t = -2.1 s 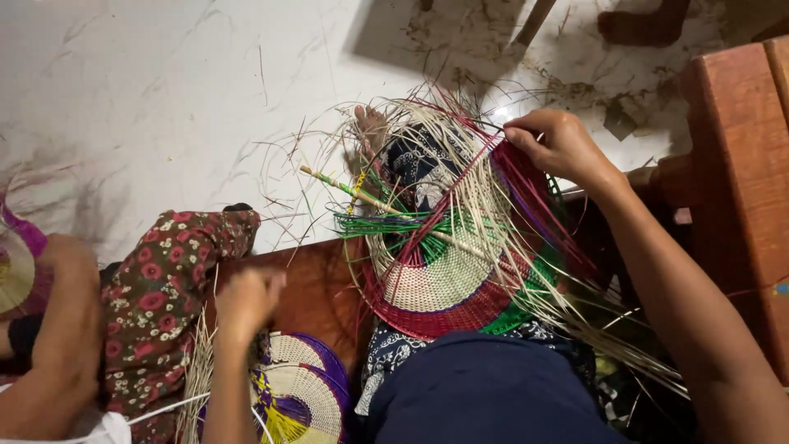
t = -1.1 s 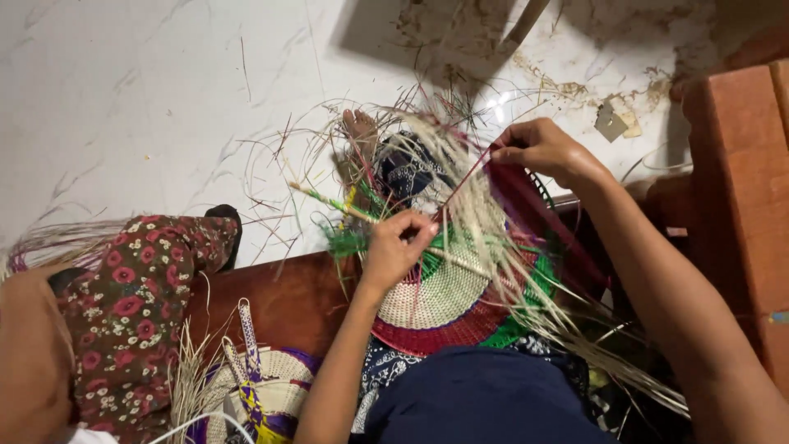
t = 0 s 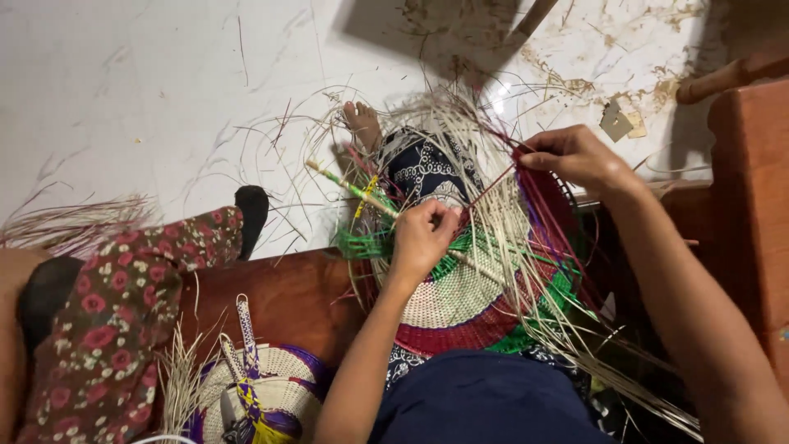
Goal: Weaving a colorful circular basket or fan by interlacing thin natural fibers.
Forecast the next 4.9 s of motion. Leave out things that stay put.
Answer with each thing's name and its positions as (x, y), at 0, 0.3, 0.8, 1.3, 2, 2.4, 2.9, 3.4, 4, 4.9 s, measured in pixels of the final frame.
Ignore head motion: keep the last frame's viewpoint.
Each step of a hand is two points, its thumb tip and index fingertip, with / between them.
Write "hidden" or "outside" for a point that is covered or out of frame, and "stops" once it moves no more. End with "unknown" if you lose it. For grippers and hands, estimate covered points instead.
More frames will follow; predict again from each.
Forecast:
round red, green and cream woven fan: (469, 269) (465, 265) (460, 264) stops
bundle of thin cream and dyed fibers: (499, 203) (490, 208) (483, 242) (451, 146) (476, 183) (478, 195) (479, 202) (472, 202) (464, 198) (468, 215)
left hand: (458, 214)/(453, 225) (454, 211)/(446, 224) (451, 214)/(444, 221) (447, 221)/(440, 227) (445, 217)/(439, 221) (445, 214)/(436, 220) (442, 214)/(435, 221) (444, 218)/(438, 219) (437, 215)/(440, 214) (440, 213)/(438, 221)
right hand: (524, 165)/(518, 159) (516, 161)/(510, 148) (458, 244)/(452, 226) (464, 231)/(452, 178) (465, 230)/(465, 218) (471, 235)/(459, 218) (469, 227)/(455, 215) (440, 199)/(452, 189) (433, 193)/(445, 186) (462, 218)/(471, 212)

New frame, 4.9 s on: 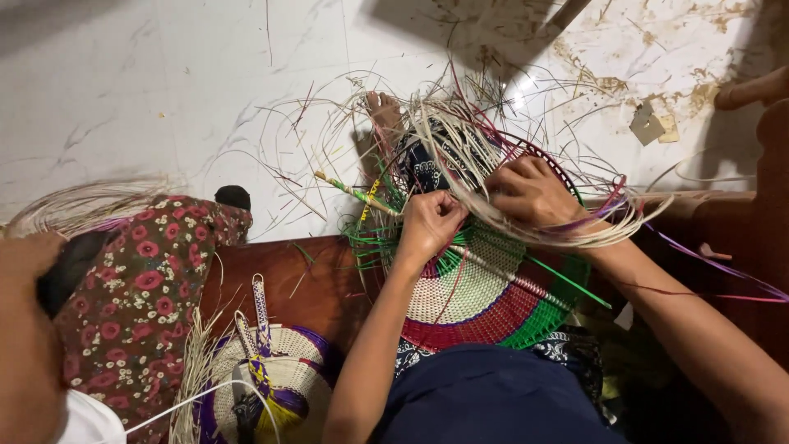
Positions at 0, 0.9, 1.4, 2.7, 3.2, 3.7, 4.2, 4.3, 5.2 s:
bundle of thin cream and dyed fibers: (493, 212) (491, 185) (481, 192) (490, 178) (493, 200) (493, 191) (496, 194) (496, 191) (481, 183)
right hand: (487, 215)/(497, 210) (473, 186)/(487, 181) (479, 206)/(495, 198) (484, 197)/(484, 190) (470, 200)/(493, 192) (474, 199)/(485, 184) (482, 201)/(493, 190) (478, 200)/(491, 188) (464, 201)/(480, 184)

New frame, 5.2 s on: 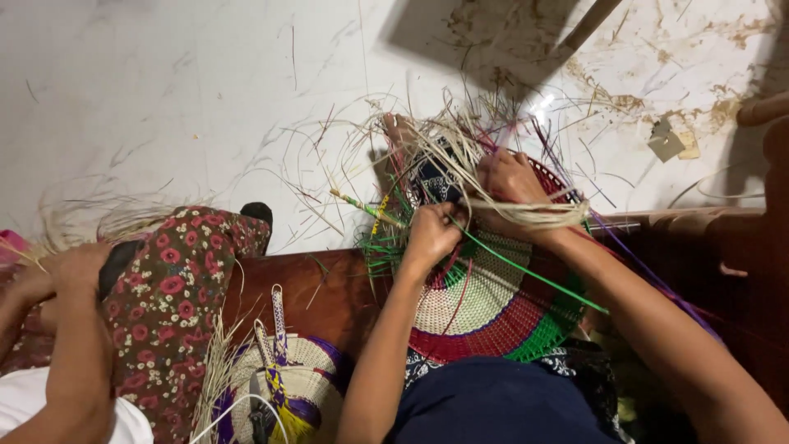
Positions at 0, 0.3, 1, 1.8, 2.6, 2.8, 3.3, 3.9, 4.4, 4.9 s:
bundle of thin cream and dyed fibers: (487, 197) (492, 217) (485, 212) (481, 194) (493, 212) (488, 203) (485, 192) (485, 208) (486, 193) (485, 185)
right hand: (471, 214)/(486, 198) (485, 230)/(496, 219) (474, 216)/(487, 211) (469, 197)/(478, 190) (495, 218)/(507, 213) (480, 200)/(493, 198) (468, 189)/(484, 185) (493, 220)/(500, 218) (464, 186)/(477, 185) (476, 194)/(488, 190)

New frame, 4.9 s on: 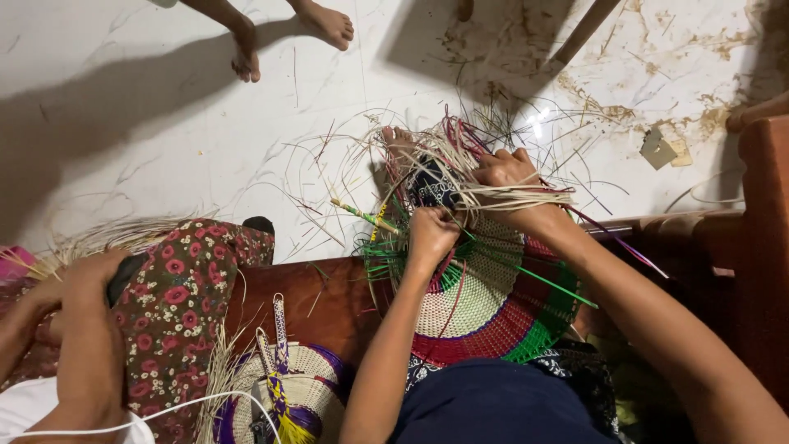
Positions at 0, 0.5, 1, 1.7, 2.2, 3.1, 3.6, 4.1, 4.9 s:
bundle of thin cream and dyed fibers: (481, 191) (478, 187) (485, 201) (485, 194) (463, 227) (482, 174) (474, 187) (464, 194) (466, 192)
left hand: (462, 220)/(462, 227) (463, 217)/(461, 230) (460, 221)/(463, 226) (451, 226)/(454, 231) (464, 223)/(457, 226) (469, 209)/(465, 225) (456, 224)/(448, 213) (458, 200)/(458, 214) (451, 210)/(450, 216)
right hand: (472, 199)/(484, 196) (487, 198)/(489, 200) (485, 207)/(494, 205) (475, 188)/(489, 185) (479, 229)/(465, 217) (491, 275)/(498, 224) (455, 269)/(453, 256) (467, 271)/(468, 243) (462, 268)/(459, 244)

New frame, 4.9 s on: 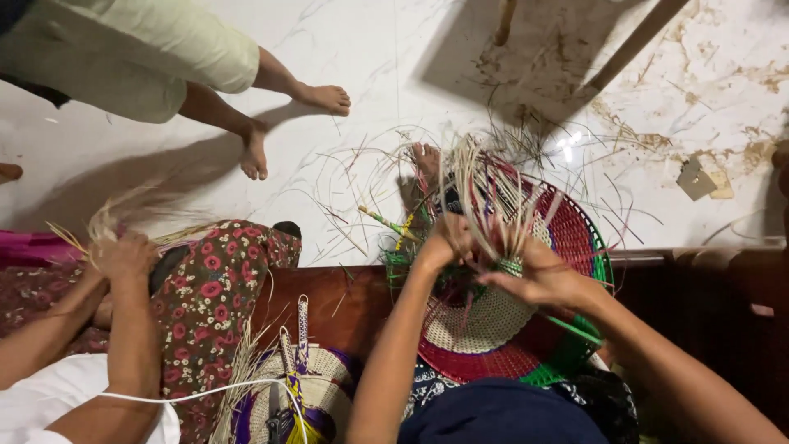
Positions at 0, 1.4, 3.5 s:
bundle of thin cream and dyed fibers: (487, 210) (474, 197) hidden
left hand: (471, 226)/(470, 233) (368, 143)/(365, 152) (531, 310)/(560, 239)
right hand: (478, 282)/(476, 259) (512, 275)/(531, 277) unknown

